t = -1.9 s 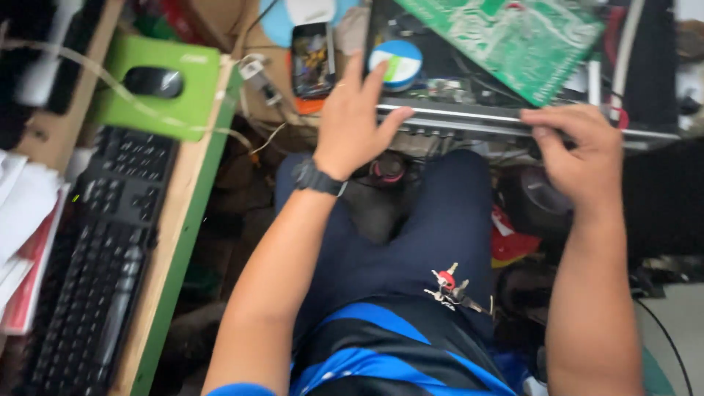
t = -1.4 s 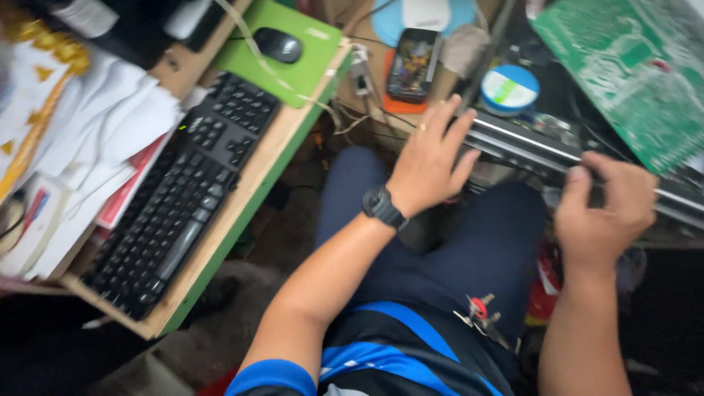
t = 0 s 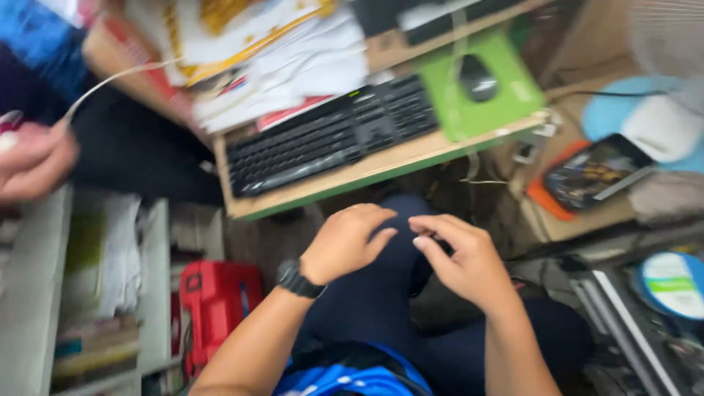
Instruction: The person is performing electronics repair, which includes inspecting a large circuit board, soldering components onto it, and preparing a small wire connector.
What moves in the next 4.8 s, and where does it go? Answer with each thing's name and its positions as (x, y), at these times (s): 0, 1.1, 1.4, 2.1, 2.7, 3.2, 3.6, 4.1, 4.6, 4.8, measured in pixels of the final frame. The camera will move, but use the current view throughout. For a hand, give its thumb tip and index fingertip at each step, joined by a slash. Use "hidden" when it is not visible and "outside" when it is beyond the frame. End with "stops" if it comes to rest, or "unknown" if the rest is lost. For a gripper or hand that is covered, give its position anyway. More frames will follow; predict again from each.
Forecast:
small white connector with white wire: (7, 141) hidden hidden outside (52, 235) (149, 197) (169, 201) (136, 215) (168, 259) (173, 234)
left hand: (391, 231)/(396, 214) (234, 184)/(234, 169) (118, 174)/(128, 142) (74, 173)/(90, 146) (148, 169)/(180, 145) (232, 167)/(259, 151) (258, 173)/(284, 152) (194, 198)/(203, 191) (230, 188)/(238, 197) (228, 190)/(237, 200)
right hand: (418, 240)/(409, 224) (194, 157)/(181, 149) (208, 180)/(197, 175) (199, 196)/(193, 192) (211, 189)/(208, 166) (295, 179)/(294, 176) (326, 176)/(329, 174) (211, 187)/(219, 188) (207, 145)/(201, 139) (199, 144)/(189, 117)

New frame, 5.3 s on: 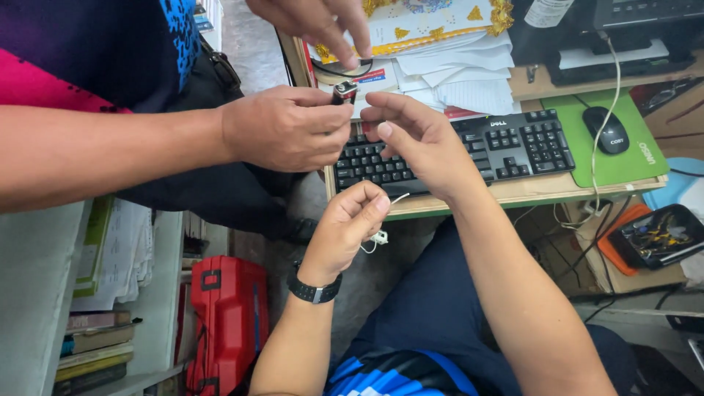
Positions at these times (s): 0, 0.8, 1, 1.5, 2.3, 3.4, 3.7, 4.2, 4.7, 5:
small white connector with white wire: (380, 236) (376, 246) (387, 244) (405, 246) (487, 260) outside outside outside outside outside
black 9-volt battery: (344, 93) (369, 117) (389, 117) (431, 115) (620, 293) outside outside outside outside outside
left hand: (386, 197)/(390, 209) (388, 195)/(393, 207) (394, 197)/(398, 210) (413, 201)/(408, 217) (576, 278)/(574, 282) outside outside outside outside outside
right hand: (379, 128)/(369, 98) (378, 132)/(367, 104) (397, 120)/(386, 102) (437, 120)/(428, 100) (603, 296)/(608, 272) outside outside outside outside outside

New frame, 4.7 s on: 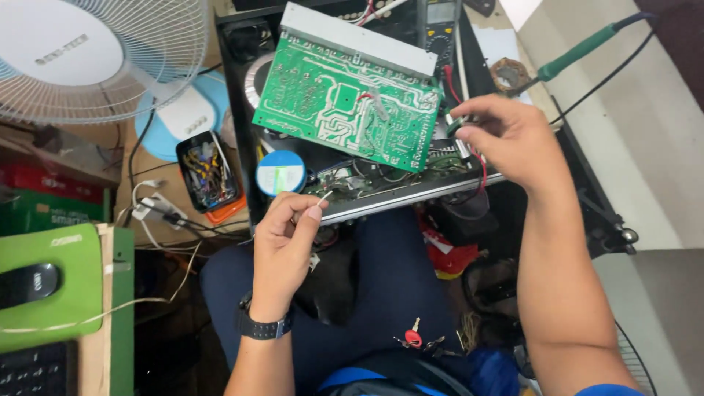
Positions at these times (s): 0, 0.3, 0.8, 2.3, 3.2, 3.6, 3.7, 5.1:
small white connector with white wire: (313, 261) (336, 182) (325, 241) (327, 225) (310, 225) (264, 277) (258, 288) (266, 240)
black 9-volt battery: (455, 124) (459, 138) (443, 134) stops
left hand: (318, 208)/(326, 205) (331, 189)/(339, 185) (324, 186)/(330, 181) (322, 228)/(325, 232) (303, 227)/(308, 232) (290, 274)/(290, 254) (282, 296)/(283, 255) (276, 259)/(267, 206)
right hand: (463, 134)/(459, 111) (466, 146)/(461, 135) (442, 142)/(448, 131) (332, 217)/(333, 224) (312, 214)/(311, 217) (354, 109)/(357, 116) (352, 83)/(359, 90) (282, 287)/(269, 280)

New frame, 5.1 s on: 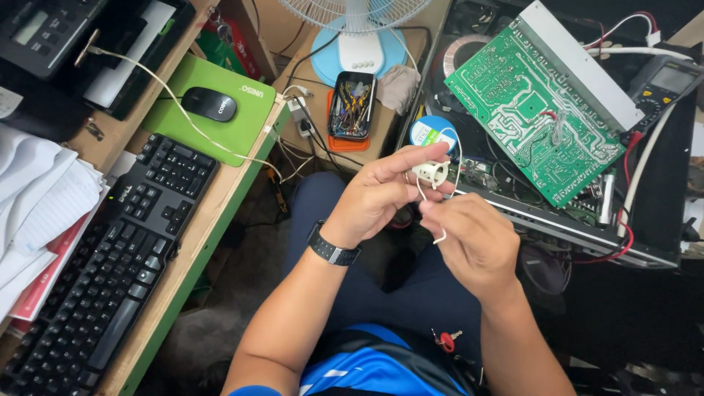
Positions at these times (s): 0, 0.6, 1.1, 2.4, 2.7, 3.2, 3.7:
small white connector with white wire: (430, 173) (408, 162) (346, 200) (445, 201) (451, 198) (451, 192) (439, 196)
left hand: (419, 194)/(442, 148) (409, 184)/(422, 137) (345, 214)/(347, 189) (433, 203)/(436, 205) (438, 202)/(441, 203) (440, 197)/(442, 199) (431, 192)/(433, 195)
right hand: (422, 216)/(422, 203) (451, 203)/(458, 193) (481, 165)/(483, 162) (465, 200)/(457, 199) (469, 195)/(463, 195) (464, 186)/(460, 190) (451, 190)/(446, 197)

